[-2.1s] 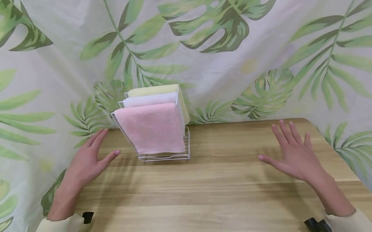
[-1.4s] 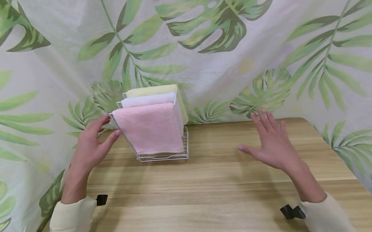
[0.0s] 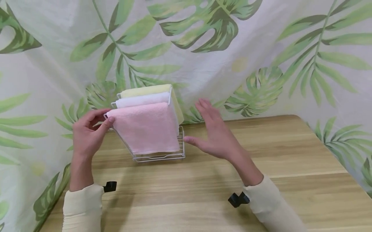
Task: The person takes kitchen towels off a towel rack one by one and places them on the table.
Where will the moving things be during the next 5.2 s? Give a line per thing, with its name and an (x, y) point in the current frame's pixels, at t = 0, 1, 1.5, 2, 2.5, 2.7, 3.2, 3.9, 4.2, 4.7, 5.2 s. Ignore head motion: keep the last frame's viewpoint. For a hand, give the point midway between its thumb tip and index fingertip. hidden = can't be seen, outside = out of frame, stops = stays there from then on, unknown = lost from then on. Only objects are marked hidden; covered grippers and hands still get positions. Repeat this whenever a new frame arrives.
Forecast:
right hand: (183, 120) (144, 104) (134, 103) (130, 106) (135, 110) (137, 110) (136, 110) (135, 110) (132, 112) (130, 110) (125, 103)

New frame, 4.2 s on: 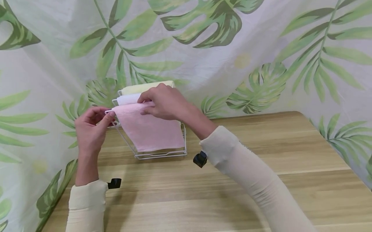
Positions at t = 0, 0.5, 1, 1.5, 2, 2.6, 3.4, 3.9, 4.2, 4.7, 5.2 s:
pink towel: (150, 126) (149, 126) (143, 122) (143, 133) (145, 139) (162, 157) (186, 170) (200, 171) (204, 175) (210, 185) (212, 175)
right hand: (134, 109) (131, 107) (126, 100) (126, 116) (135, 134) (149, 139) (172, 148) (184, 152) (190, 156) (195, 162) (197, 153)

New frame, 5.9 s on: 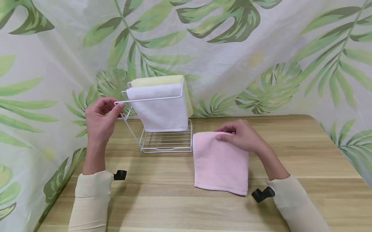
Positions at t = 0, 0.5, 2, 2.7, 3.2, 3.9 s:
pink towel: (221, 162) (219, 160) (214, 161) stops
right hand: (208, 136) (207, 132) (200, 138) (204, 134) (208, 122) (192, 107)

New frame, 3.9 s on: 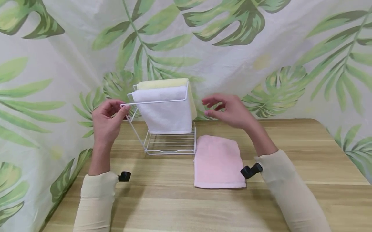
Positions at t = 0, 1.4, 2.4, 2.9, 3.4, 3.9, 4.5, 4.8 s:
white towel: (164, 111) (164, 111) (164, 111) (164, 111) (165, 110) (166, 108) (160, 101) (157, 100)
right hand: (196, 108) (170, 87) (154, 88) (151, 88) (152, 93) (152, 90) (149, 83) (147, 83)

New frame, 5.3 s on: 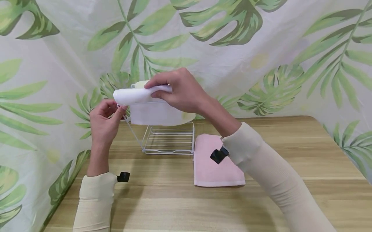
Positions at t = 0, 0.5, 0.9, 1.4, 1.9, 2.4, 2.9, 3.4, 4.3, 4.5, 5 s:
white towel: (152, 105) (152, 105) (157, 110) (167, 113) (177, 113) (216, 154) (228, 154) (247, 159) (281, 168) (285, 172) (281, 171)
right hand: (144, 93) (151, 110) (161, 120) (174, 123) (187, 122) (203, 128) (221, 134) (238, 138) (272, 147) (276, 150) (271, 150)

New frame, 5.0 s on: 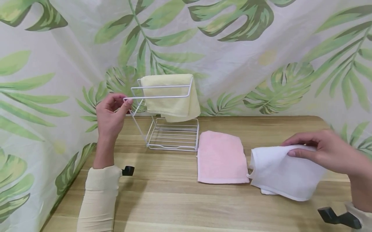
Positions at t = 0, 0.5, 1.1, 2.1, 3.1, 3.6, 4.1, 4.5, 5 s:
white towel: (287, 171) (280, 163) (274, 159) (268, 156) stops
right hand: (277, 149) (270, 139) (261, 132) (252, 131) (252, 134) (253, 135) (255, 130) (252, 125) (238, 115)

